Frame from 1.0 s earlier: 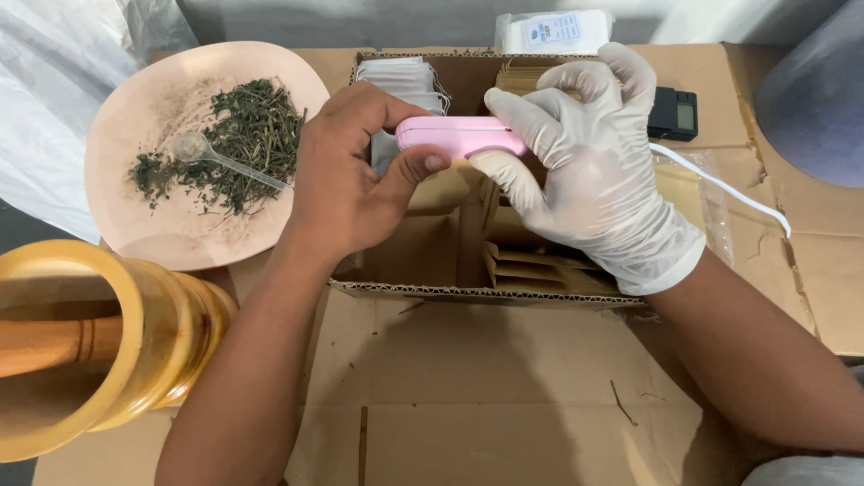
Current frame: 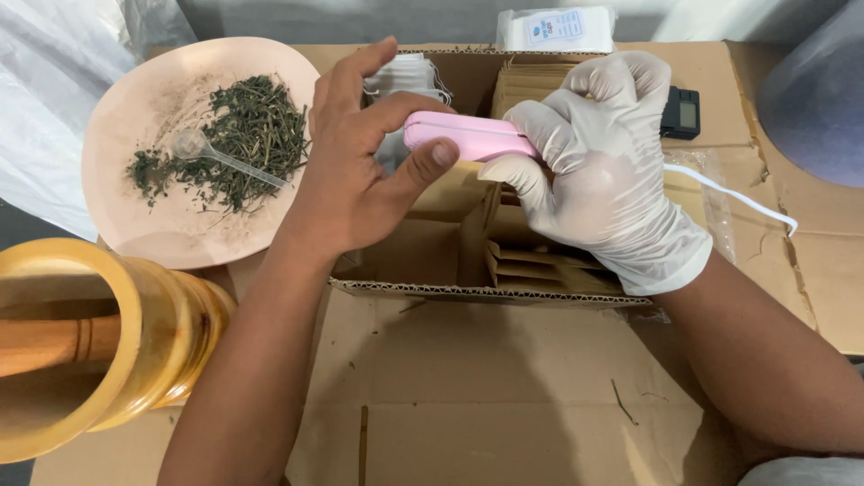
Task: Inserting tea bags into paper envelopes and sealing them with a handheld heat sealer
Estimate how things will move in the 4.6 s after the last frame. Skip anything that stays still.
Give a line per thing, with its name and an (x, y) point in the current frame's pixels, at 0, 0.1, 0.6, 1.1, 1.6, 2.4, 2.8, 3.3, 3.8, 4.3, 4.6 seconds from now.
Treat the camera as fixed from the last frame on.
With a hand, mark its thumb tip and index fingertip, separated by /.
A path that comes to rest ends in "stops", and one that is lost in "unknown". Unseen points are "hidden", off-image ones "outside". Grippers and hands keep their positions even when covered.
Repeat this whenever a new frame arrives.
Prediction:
left hand: (451, 148)/(454, 123) (449, 145)/(445, 119) (458, 150)/(451, 127) (452, 147)/(443, 128) (451, 147)/(446, 128) (454, 145)/(444, 128) (454, 146)/(444, 136) (453, 143)/(447, 128) (454, 147)/(444, 132) (453, 146)/(444, 140) (457, 145)/(440, 144)
right hand: (492, 147)/(534, 150) (491, 149)/(533, 146) (485, 161)/(524, 144) stops

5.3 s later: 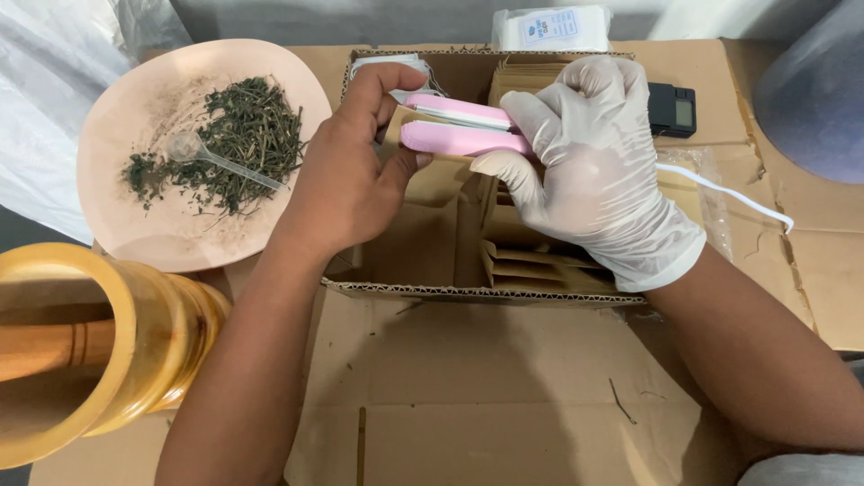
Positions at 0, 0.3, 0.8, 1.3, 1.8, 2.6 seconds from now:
pink handheld heat sealer: (467, 130) (470, 126) (473, 121) (472, 124) (468, 135) (468, 151)
left hand: (423, 154)/(417, 91) (419, 143)/(412, 93) (409, 138)/(404, 75) (415, 141)/(415, 96) (449, 153)/(430, 105) (445, 167)/(426, 142)
right hand: (480, 150)/(527, 135) (478, 155)/(535, 143) (484, 148)/(533, 138) (483, 151)/(530, 137) (482, 154)/(525, 136) (471, 164)/(526, 155)

